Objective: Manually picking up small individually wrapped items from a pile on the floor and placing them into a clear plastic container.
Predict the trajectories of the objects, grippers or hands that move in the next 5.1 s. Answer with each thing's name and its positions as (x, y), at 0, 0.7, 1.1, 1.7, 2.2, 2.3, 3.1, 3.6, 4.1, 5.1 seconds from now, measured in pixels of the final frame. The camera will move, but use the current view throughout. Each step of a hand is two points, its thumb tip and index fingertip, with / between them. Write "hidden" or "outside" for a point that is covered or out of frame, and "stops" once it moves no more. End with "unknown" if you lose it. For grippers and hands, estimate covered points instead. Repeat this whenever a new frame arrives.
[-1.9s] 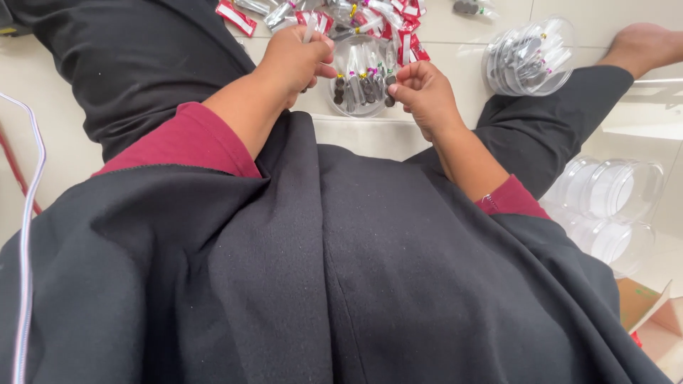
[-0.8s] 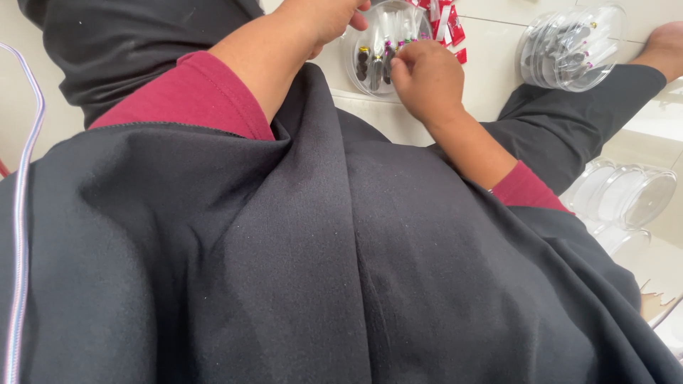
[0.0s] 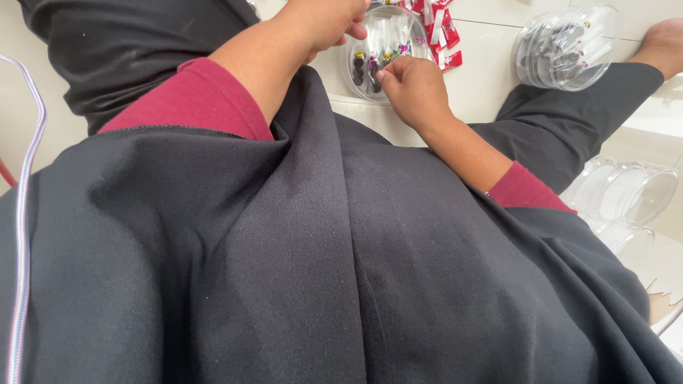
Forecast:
clear packet of dark sweets with green twist tie: hidden hidden (360, 3) (366, 25) (360, 14) (341, 32) (405, 17) (404, 27) (410, 32) (412, 29)
left hand: (362, 4)/(362, 23) (371, 11)/(374, 14) (367, 16)/(370, 22) (366, 34)/(375, 20) (370, 22)/(378, 26) outside/(382, 4) (389, 22)/(392, 17) (399, 24)/(406, 20) (404, 48)/(404, 41) (402, 54)/(392, 35)
right hand: (385, 76)/(388, 86) (403, 71)/(405, 50) (395, 68)/(384, 51) (417, 56)/(406, 28) (426, 55)/(420, 33) (421, 57)/(416, 39) (412, 48)/(415, 37) (391, 55)/(409, 39) (423, 39)/(430, 11) (427, 40)/(430, 23)

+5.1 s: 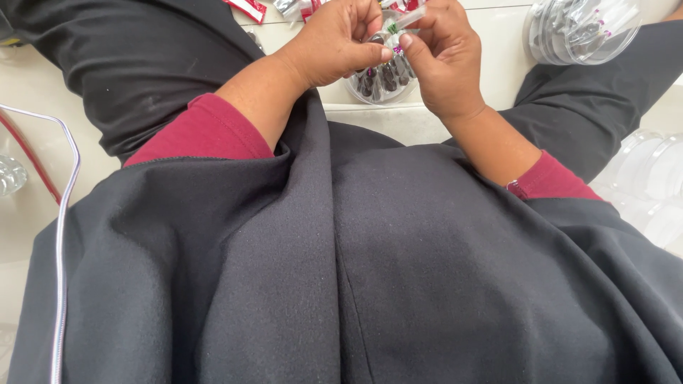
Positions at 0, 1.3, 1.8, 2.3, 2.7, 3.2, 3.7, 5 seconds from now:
clear packet of dark sweets with green twist tie: (390, 31) (381, 43) (377, 49) (383, 42) (386, 39) (389, 34) (386, 29) (386, 39)
left hand: (385, 57)/(371, 40) (379, 44)/(377, 47) (376, 41)/(381, 48) (381, 40)/(384, 41) (382, 39)/(384, 41) (382, 36)/(382, 41) (374, 29)/(369, 32) (374, 48)/(375, 42)
right hand: (405, 40)/(404, 23) (400, 46)/(399, 33) (397, 38)/(396, 40) (408, 37)/(404, 38) (400, 43)/(399, 43) (402, 39)/(401, 46) (403, 39)/(405, 45) (407, 58)/(406, 62)

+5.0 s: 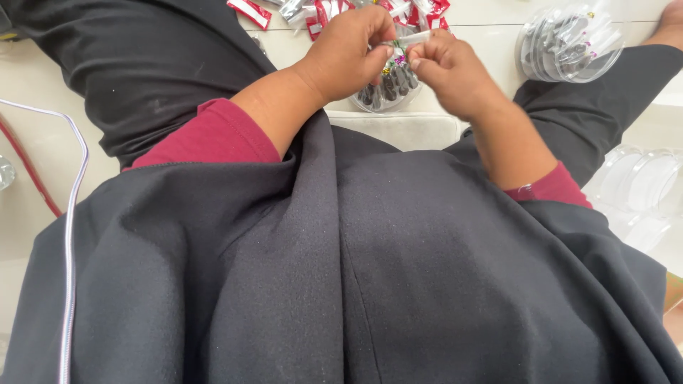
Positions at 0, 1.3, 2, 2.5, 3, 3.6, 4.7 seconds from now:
clear packet of dark sweets with green twist tie: (395, 44) (398, 39) (404, 33) (396, 33) (399, 25) stops
left hand: (383, 52)/(385, 47) (388, 45)/(389, 45) (390, 37)/(405, 31) (387, 25)/(394, 16) (388, 27)/(391, 28) (384, 24)/(386, 30) (386, 25)/(385, 21)
right hand: (415, 64)/(413, 67) (403, 49)/(405, 38) (418, 40)/(417, 36) (415, 43)/(414, 42) (417, 45)/(416, 39) (422, 44)/(424, 27) (400, 55)/(400, 54)

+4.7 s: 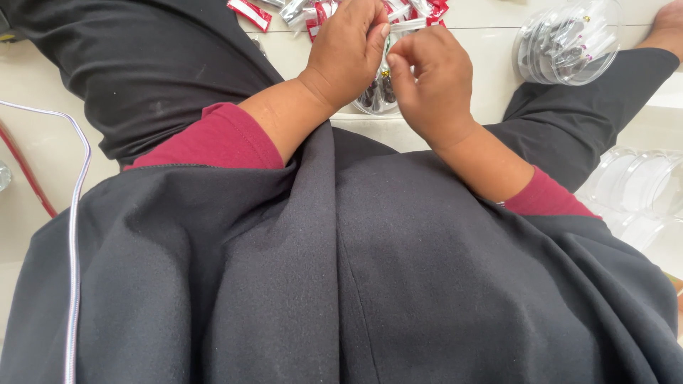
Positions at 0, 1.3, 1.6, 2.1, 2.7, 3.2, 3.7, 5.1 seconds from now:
clear packet of dark sweets with green twist tie: (394, 29) (393, 30) (393, 22) (392, 25) (394, 27) (394, 35) (396, 52) (422, 71)
left hand: (381, 31)/(380, 27) (382, 38)/(378, 39) (384, 31)/(383, 31) (381, 28)/(382, 32) (383, 32)/(387, 30) (384, 39)/(388, 36) (386, 56)/(393, 50) (414, 71)/(409, 74)
right hand: (395, 60)/(395, 59) (393, 60)/(393, 57) (402, 56)/(409, 45) (413, 57)/(413, 56) (417, 49)/(417, 47) (405, 47)/(403, 46) (414, 43)/(416, 37) (455, 72)/(460, 71)

